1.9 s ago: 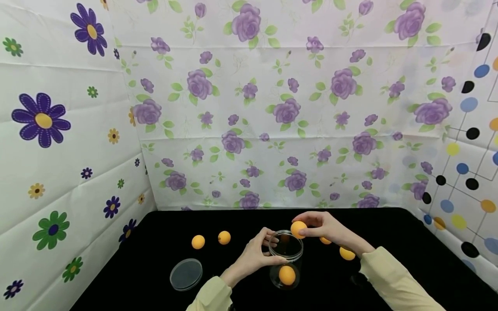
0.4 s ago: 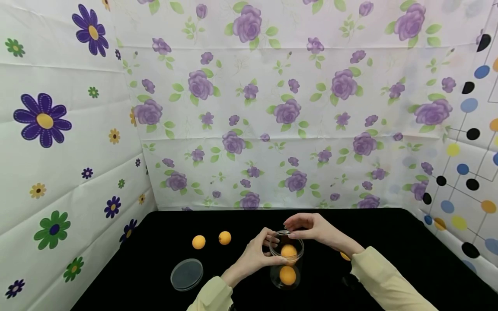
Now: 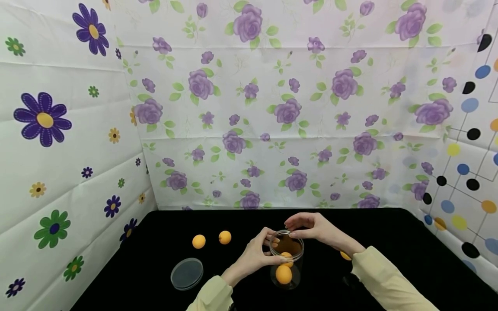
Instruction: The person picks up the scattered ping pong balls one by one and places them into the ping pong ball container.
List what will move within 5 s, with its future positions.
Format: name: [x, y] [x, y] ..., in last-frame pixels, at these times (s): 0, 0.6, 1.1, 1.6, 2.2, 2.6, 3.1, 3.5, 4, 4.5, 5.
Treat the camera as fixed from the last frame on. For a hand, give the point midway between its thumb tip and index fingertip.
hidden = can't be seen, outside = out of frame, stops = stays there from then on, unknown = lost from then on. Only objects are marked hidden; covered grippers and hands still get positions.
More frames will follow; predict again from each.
right hand: [286, 226] [292, 224] [300, 222] [310, 223] [322, 224] [329, 225] [335, 227] [338, 229] [342, 232] [343, 233] [345, 235]

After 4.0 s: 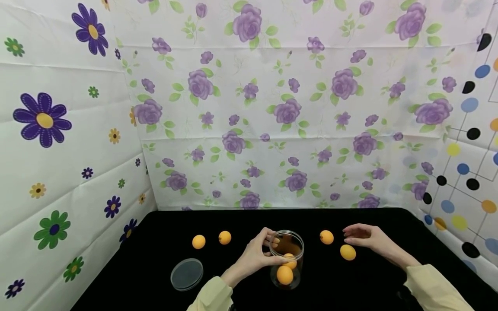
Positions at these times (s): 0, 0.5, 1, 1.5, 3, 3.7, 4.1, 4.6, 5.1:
right hand: [342, 232] [343, 233] [345, 235] [346, 236] [342, 242] [341, 245] [341, 245] [341, 242] [338, 239]

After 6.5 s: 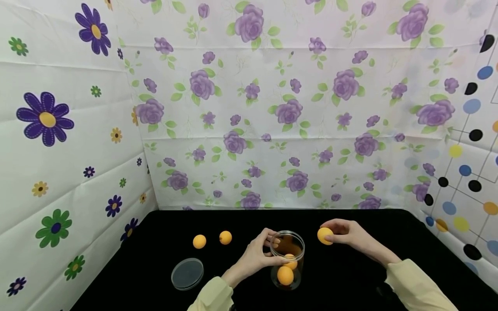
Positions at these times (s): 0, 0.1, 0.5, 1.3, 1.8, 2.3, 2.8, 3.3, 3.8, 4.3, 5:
orange ping pong ball: [325, 235] [324, 234] [320, 232] [309, 229] [305, 229] [300, 229] [295, 231] [292, 233] [290, 239] [281, 258] [281, 258]
right hand: [320, 229] [318, 228] [314, 225] [305, 222] [301, 222] [295, 223] [291, 225] [288, 226] [285, 228] [287, 227] [297, 222]

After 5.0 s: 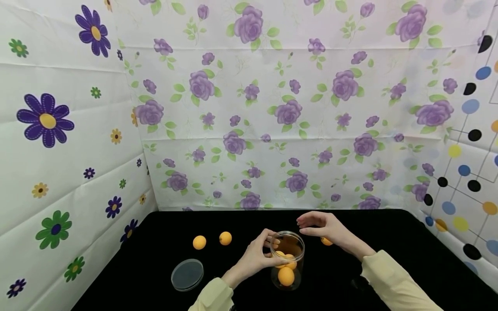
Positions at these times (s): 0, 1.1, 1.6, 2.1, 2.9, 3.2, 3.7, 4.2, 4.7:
right hand: [297, 222] [311, 219] [316, 220] [319, 220] [323, 222] [324, 223] [325, 224] stops

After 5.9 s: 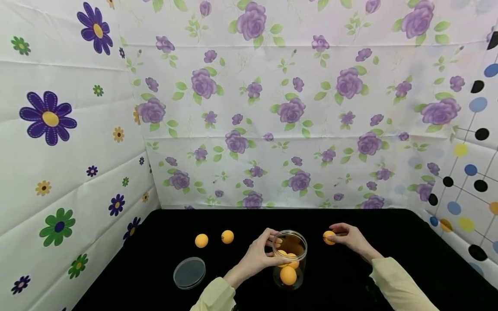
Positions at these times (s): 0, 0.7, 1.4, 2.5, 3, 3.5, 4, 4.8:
orange ping pong ball: [330, 238] [330, 238] [330, 237] [318, 228] [311, 225] [303, 224] [298, 226] [294, 235]
right hand: [325, 230] [323, 232] [324, 232] [313, 223] [305, 220] [299, 219] [293, 221] [292, 224]

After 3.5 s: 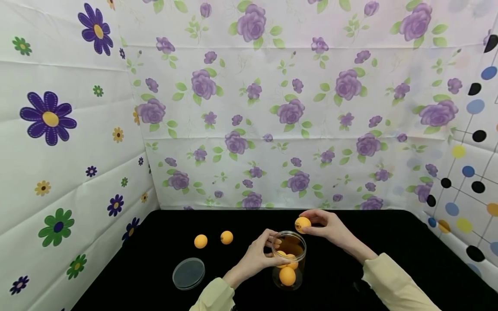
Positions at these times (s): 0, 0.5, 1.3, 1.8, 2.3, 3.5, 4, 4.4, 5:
orange ping pong ball: [303, 225] [297, 227] [294, 235] [296, 264] stops
right hand: [298, 220] [292, 222] [291, 225] [291, 224] [292, 226] [289, 239] stops

